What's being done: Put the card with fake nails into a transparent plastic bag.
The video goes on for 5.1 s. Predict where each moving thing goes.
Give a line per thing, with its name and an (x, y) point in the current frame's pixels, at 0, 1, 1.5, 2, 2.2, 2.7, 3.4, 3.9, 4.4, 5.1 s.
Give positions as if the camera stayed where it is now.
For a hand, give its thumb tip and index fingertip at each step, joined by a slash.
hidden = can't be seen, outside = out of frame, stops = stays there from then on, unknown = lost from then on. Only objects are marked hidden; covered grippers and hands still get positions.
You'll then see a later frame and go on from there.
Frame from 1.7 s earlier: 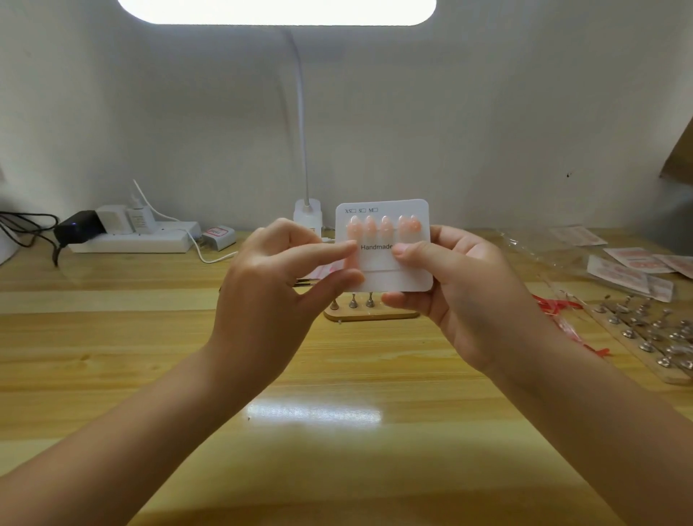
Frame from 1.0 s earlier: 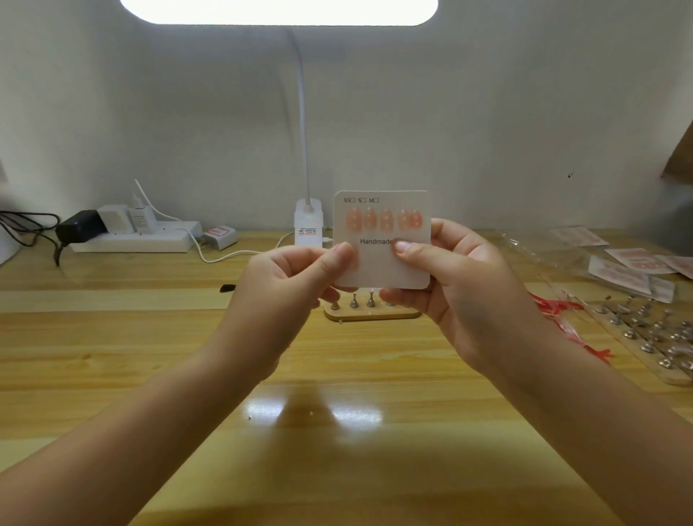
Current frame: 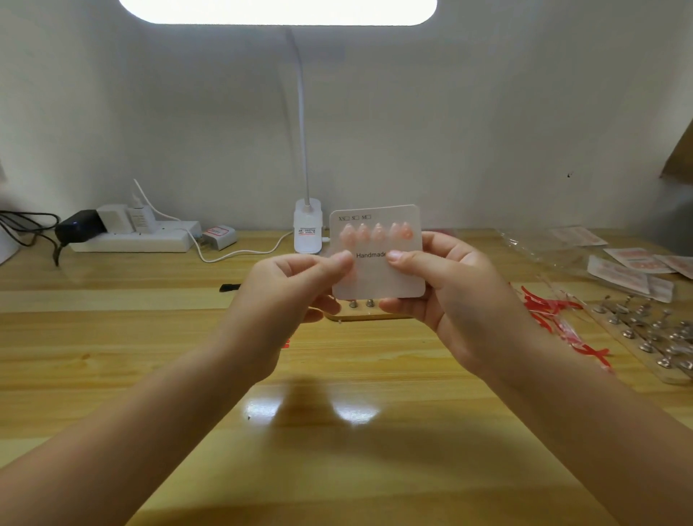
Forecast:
white card with fake nails: (377, 252) (370, 352) (372, 364) stops
metal nail holder peg: hidden (391, 299) (391, 299) (397, 298) (401, 295) (405, 300) (367, 310) (360, 317) (384, 290) (405, 301)
metal nail holder peg: (370, 303) (370, 303) (370, 303) (380, 301) (382, 303) stops
metal nail holder peg: (353, 304) (353, 304) (353, 304) (363, 305) (366, 307) stops
pink fake nail: hidden (395, 287) (395, 287) (395, 287) (395, 287) (403, 291) (360, 303) (351, 312) (343, 297) (347, 305)
left hand: (350, 260)/(358, 282) (331, 306)/(330, 288) (336, 317)/(339, 293) (344, 318)/(332, 273) (348, 320)/(338, 275) (349, 322)/(339, 278) (361, 314)/(351, 290) (358, 317)/(355, 306) (354, 309)/(351, 292) (355, 317)/(352, 296)
right hand: (386, 253)/(381, 241) (375, 335)/(393, 329) (392, 303)/(398, 309) (398, 297)/(397, 304) (398, 293)/(393, 294) (405, 296)/(402, 302) (367, 312)/(362, 303) (361, 320)/(358, 311) (382, 298)/(381, 295) (405, 299)/(409, 308)

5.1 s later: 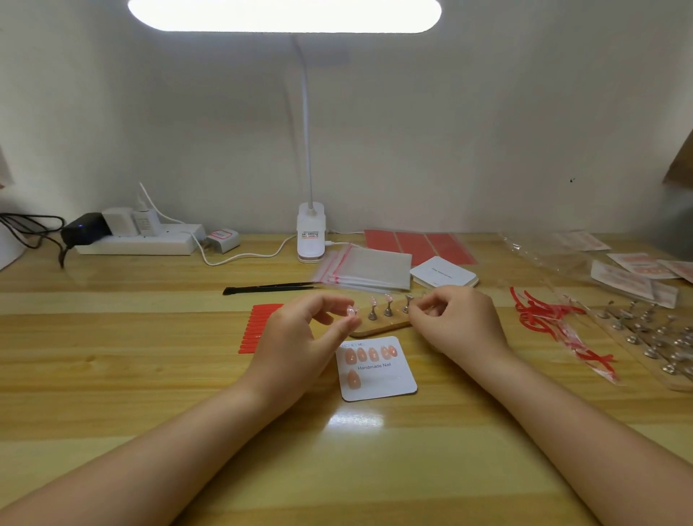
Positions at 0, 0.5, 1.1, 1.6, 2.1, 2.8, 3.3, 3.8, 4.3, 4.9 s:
white card with fake nails: (375, 368) (376, 368) (374, 365) (356, 313) (380, 275) (383, 260) stops
pink fake nail: (352, 310) (348, 317) (344, 324) (324, 275) (326, 240) (363, 283) (358, 277) (359, 274) stops
left hand: (358, 321)/(355, 300) (353, 327)/(346, 319) (352, 325)/(348, 319) (326, 280)/(327, 266) (321, 251)/(318, 221) (357, 284)/(357, 280) (351, 274)/(344, 275) (354, 276)/(345, 277) (358, 278)/(349, 274) (351, 262)/(364, 269)
right hand: (407, 303)/(412, 312) (385, 404)/(380, 326) (386, 394)/(380, 326) (366, 313)/(378, 275) (387, 276)/(379, 276) (392, 263)/(379, 261) (391, 259)/(381, 264) (387, 262)/(378, 264) (387, 261)/(379, 264) (392, 261)/(375, 260)

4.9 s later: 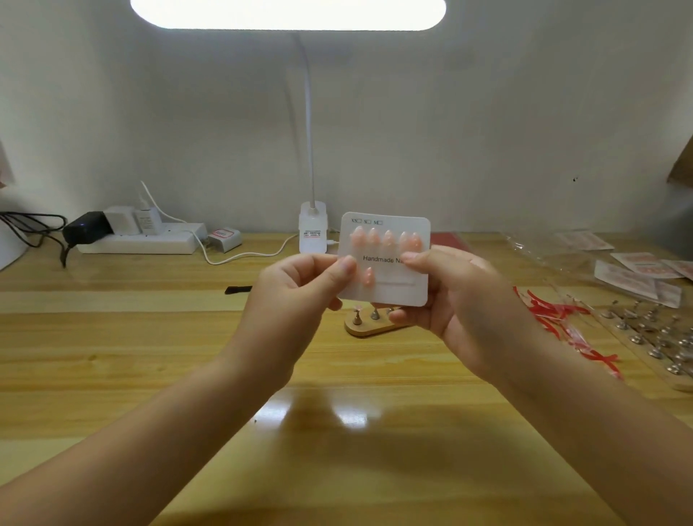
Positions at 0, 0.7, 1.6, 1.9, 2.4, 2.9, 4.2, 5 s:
white card with fake nails: (384, 259) (386, 271) (385, 281) (384, 286) (397, 336) (395, 372) stops
metal nail holder peg: (391, 310) (391, 310) (391, 310) (391, 310) (391, 310) (391, 310) (392, 306) (371, 312)
pink fake nail: (368, 277) hidden hidden hidden (386, 348) (384, 385) stops
pink fake nail: (391, 297) (391, 297) (391, 297) (391, 297) (391, 297) (391, 297) (389, 297) (363, 309)
left hand: (355, 261)/(368, 268) (363, 283)/(369, 287) (362, 291)/(355, 309) (363, 295)/(357, 313) (379, 322)/(372, 291) (380, 350)/(364, 337) (364, 316)/(362, 292) (362, 310)/(370, 299)
right hand: (396, 260)/(379, 259) (373, 294)/(374, 264) (371, 296)/(374, 276) (369, 299)/(379, 279) (441, 256)/(430, 291) (406, 308)/(400, 312) (390, 307)/(385, 308) (367, 318)/(362, 308)

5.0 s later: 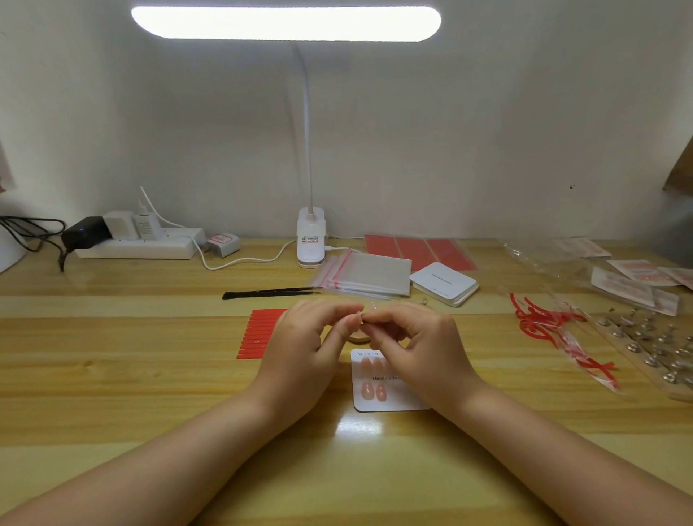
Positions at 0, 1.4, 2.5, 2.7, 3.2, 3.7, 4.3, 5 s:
white card with fake nails: (390, 381) (390, 381) (390, 379) (389, 348) (367, 283) (377, 275) (381, 262) (374, 263)
metal nail holder peg: (366, 320) (391, 312) (390, 315) hidden hidden hidden hidden hidden
pink fake nail: (381, 393) (381, 393) (380, 395) (381, 368) (355, 303) (364, 294) (361, 281) hidden
pink fake nail: (360, 316) (346, 305) (352, 317) (339, 309) (347, 272) (341, 255) (353, 241) (372, 279)
left hand: (358, 317)/(366, 306) (336, 306)/(350, 299) (359, 321)/(351, 310) (346, 309)/(340, 305) (347, 282)/(349, 269) (337, 262)/(343, 250) (357, 261)/(350, 228) (363, 281)/(358, 273)
right hand: (363, 325)/(358, 315) (391, 313)/(396, 328) (390, 414)/(387, 343) (386, 387)/(390, 310) (355, 316)/(403, 218) (387, 279)/(379, 281) (390, 266)/(371, 273) (384, 269)/(371, 278)

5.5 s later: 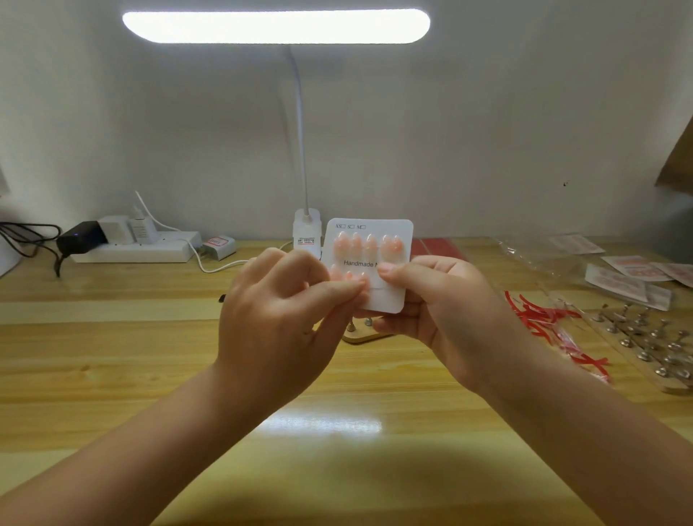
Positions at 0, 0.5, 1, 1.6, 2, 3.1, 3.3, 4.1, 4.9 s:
white card with fake nails: (367, 265) (371, 260) (365, 269) (368, 275) (371, 285) (374, 293) (390, 333) (393, 377) (404, 394)
pink fake nail: hidden (355, 280) (356, 289) (360, 293) (362, 309) (364, 313) (379, 346) (380, 389) (413, 407)
pink fake nail: (364, 279) (372, 281) (373, 290) (375, 300) (376, 306) (380, 310) (394, 348) (396, 390) (421, 397)
left hand: (357, 286)/(352, 277) (339, 260)/(355, 272) (344, 270)/(351, 287) (350, 277)/(355, 295) (352, 290)/(343, 277) (352, 302)/(342, 280) (369, 329)/(355, 291) (373, 354)/(366, 355) (357, 335)/(345, 297)
right hand: (377, 271)/(363, 281) (384, 267)/(363, 270) (369, 287)/(364, 278) (369, 288)/(365, 281) (379, 272)/(367, 300) (394, 251)/(379, 291) (431, 259)/(425, 298) (387, 322)/(388, 327) (371, 317)/(367, 313)

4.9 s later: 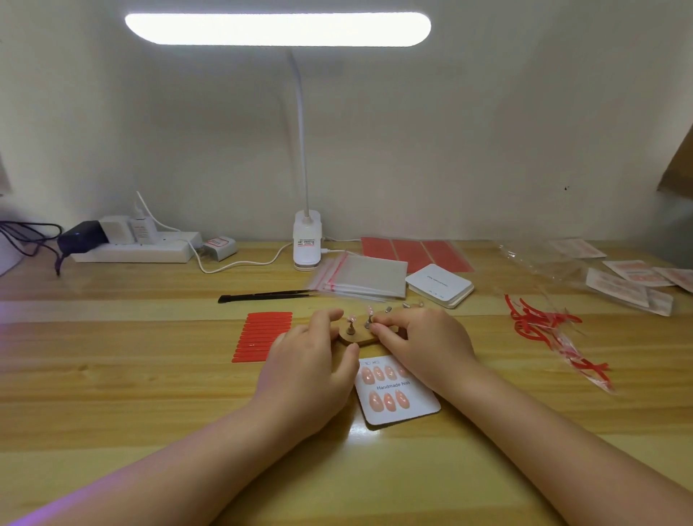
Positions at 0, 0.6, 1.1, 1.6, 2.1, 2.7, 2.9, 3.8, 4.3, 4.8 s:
white card with fake nails: (395, 388) (395, 388) (395, 388) (395, 388) (395, 388) (395, 388) (395, 388) (395, 388) (414, 396) (401, 376)
metal nail holder peg: (370, 321) (377, 322) (382, 320) (360, 326) (359, 326) (355, 328) (357, 325) (381, 318) stops
pink fake nail: (390, 401) (390, 401) (390, 401) (390, 401) (390, 401) (390, 401) (390, 401) (390, 401) (416, 409) (402, 389)
pink fake nail: (403, 399) (403, 399) (403, 399) (403, 399) (403, 399) (403, 399) (403, 399) (403, 399) (426, 402) hidden
pink fake nail: (370, 310) (376, 313) (380, 312) (355, 321) (352, 321) (346, 317) (328, 304) hidden hidden hidden
left hand: (355, 337)/(344, 299) (360, 340)/(350, 303) (355, 345)/(364, 311) (368, 331)/(361, 307) (358, 322)/(361, 313) (348, 314)/(350, 324) (328, 303)/(331, 314) (354, 322)/(352, 331) (383, 374)/(372, 383) (367, 352)/(367, 354)
right hand: (370, 319)/(367, 316) (369, 323)/(369, 318) (380, 321)/(377, 323) (361, 329)/(352, 319) (358, 328)/(351, 321) (359, 332)/(350, 326) (361, 330)/(356, 329) (374, 317)/(373, 317) (399, 380)/(410, 347) (396, 393)/(403, 334)

